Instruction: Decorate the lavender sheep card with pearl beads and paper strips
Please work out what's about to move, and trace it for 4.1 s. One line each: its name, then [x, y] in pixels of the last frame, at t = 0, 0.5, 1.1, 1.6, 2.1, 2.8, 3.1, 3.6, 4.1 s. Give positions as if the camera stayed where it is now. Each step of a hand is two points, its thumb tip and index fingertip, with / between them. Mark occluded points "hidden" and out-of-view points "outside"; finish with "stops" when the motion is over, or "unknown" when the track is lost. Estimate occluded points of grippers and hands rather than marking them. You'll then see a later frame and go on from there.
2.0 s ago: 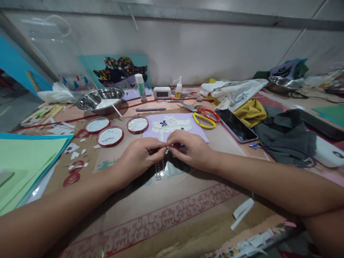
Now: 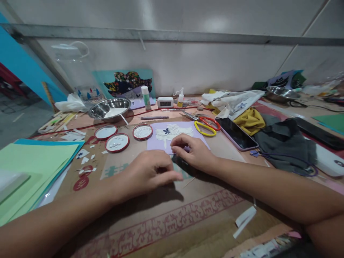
clear sheet of pearl beads: [165, 173] [165, 173] [165, 173] [165, 173] [165, 173] [167, 170] [163, 163] [162, 166] [155, 169]
left hand: [179, 171]/[174, 178] [163, 143]/[165, 145] [170, 151]/[170, 152] [144, 129]/[143, 130] [141, 132]/[146, 134] [163, 164]/[169, 164] [160, 152]/[168, 154] [161, 154]/[166, 157] [158, 157]/[165, 160]
right hand: [173, 149]/[172, 148] [172, 150]/[170, 150] [171, 151]/[171, 152] [173, 149]/[171, 149] [175, 149]/[172, 152] [192, 190]/[186, 184] [202, 176]/[201, 179] [197, 174]/[194, 179] [164, 138]/[163, 138]

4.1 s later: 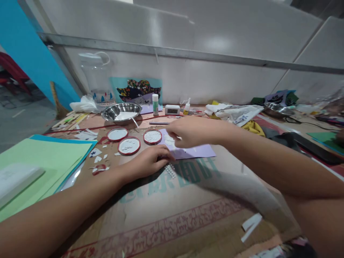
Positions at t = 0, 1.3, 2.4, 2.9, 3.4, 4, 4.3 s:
clear sheet of pearl beads: [170, 171] [168, 171] [171, 171] [174, 173] [174, 173] [170, 160] [167, 160]
red lid with white pieces: [153, 137] [142, 117] hidden [143, 118] stops
left hand: [168, 160]/[175, 163] [168, 161]/[175, 163] [169, 160]/[175, 164] [171, 160]/[175, 166] [172, 160]/[175, 166] [167, 144]/[168, 138] [164, 142]/[166, 137]
right hand: [176, 143]/[174, 143] [141, 123]/[137, 115] [127, 133]/[123, 135] [254, 115]/[252, 116] [250, 110]/[251, 110] [172, 150]/[172, 154] [170, 164]/[169, 164]

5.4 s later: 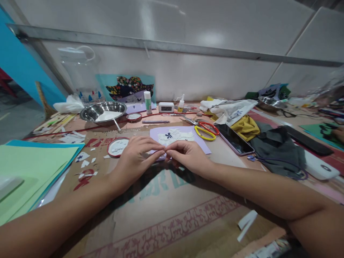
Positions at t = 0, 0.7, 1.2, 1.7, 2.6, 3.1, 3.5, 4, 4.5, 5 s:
left hand: [163, 152]/[164, 150] [160, 149]/[163, 151] [162, 151]/[166, 142] [162, 150]/[163, 149] [161, 150]/[163, 145] [162, 150]/[163, 149] [164, 152]/[164, 151] stops

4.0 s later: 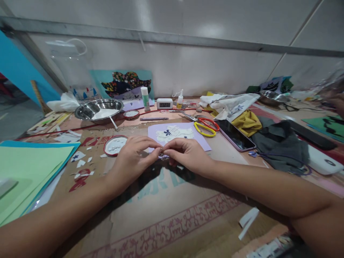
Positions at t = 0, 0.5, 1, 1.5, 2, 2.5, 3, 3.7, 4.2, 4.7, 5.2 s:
clear sheet of pearl beads: [163, 156] [163, 156] [163, 157] [163, 156] [162, 155] [162, 155] [162, 162] [160, 163] [162, 164] [162, 162] [161, 159]
left hand: [160, 149]/[161, 150] [161, 150]/[161, 150] [160, 149]/[160, 151] [162, 149]/[161, 149] [159, 148]/[159, 150] [161, 148]/[161, 149] [159, 156]/[158, 158] [159, 155]/[161, 159] [160, 159]/[159, 161] stops
right hand: [164, 153]/[163, 153] [165, 152]/[163, 153] [163, 154]/[162, 154] [164, 152]/[163, 151] [162, 152]/[163, 151] [163, 151]/[164, 151] [164, 166]/[162, 157] [165, 173]/[166, 172] [170, 172]/[165, 171] [170, 170]/[165, 168] [177, 161]/[169, 161]

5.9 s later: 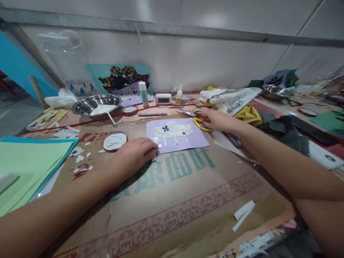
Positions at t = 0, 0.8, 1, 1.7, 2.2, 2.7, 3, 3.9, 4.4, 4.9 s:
clear sheet of pearl beads: [156, 153] [156, 156] [156, 156] [153, 156] [153, 157] [153, 161] [150, 162] [154, 158] stops
red and yellow handled scissors: [197, 119] [196, 146] [196, 147] [195, 142] [194, 145] [203, 125] [201, 119] [206, 121] stops
left hand: [156, 151]/[156, 151] [155, 149]/[155, 151] [155, 148]/[155, 150] [154, 148]/[154, 150] [154, 149]/[154, 150] [155, 149]/[154, 150] [155, 150]/[155, 151] [159, 139]/[160, 140] [162, 139]/[162, 140] [153, 142]/[155, 143]
right hand: [202, 124]/[194, 115] [199, 144]/[187, 147] [199, 144]/[187, 148] [194, 147]/[186, 140] [193, 149]/[186, 144] [200, 131]/[194, 123] [203, 122]/[195, 115] [164, 141]/[161, 142] [165, 139]/[162, 140] [165, 138]/[163, 140]

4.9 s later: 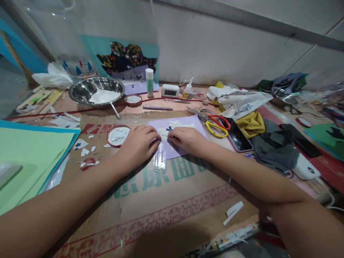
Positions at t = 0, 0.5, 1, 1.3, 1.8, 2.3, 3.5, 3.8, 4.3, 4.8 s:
clear sheet of pearl beads: [160, 158] [160, 158] [160, 158] [160, 158] [159, 157] [163, 160] [167, 162] [163, 152] [162, 154] [160, 155]
left hand: [160, 141]/[160, 141] [159, 141]/[160, 141] [159, 141]/[160, 141] [159, 141]/[160, 141] [159, 141]/[160, 139] [165, 167]/[163, 154] [161, 158]/[162, 161] [162, 152]/[160, 153] [160, 149]/[159, 150] [161, 147]/[159, 148]
right hand: [171, 138]/[169, 139] [171, 138]/[170, 140] [173, 140]/[172, 142] [174, 142]/[172, 143] [174, 141]/[173, 143] [174, 168]/[170, 168] [174, 170]/[174, 170] [174, 170]/[173, 171] [195, 134]/[189, 134] [210, 124]/[202, 113]

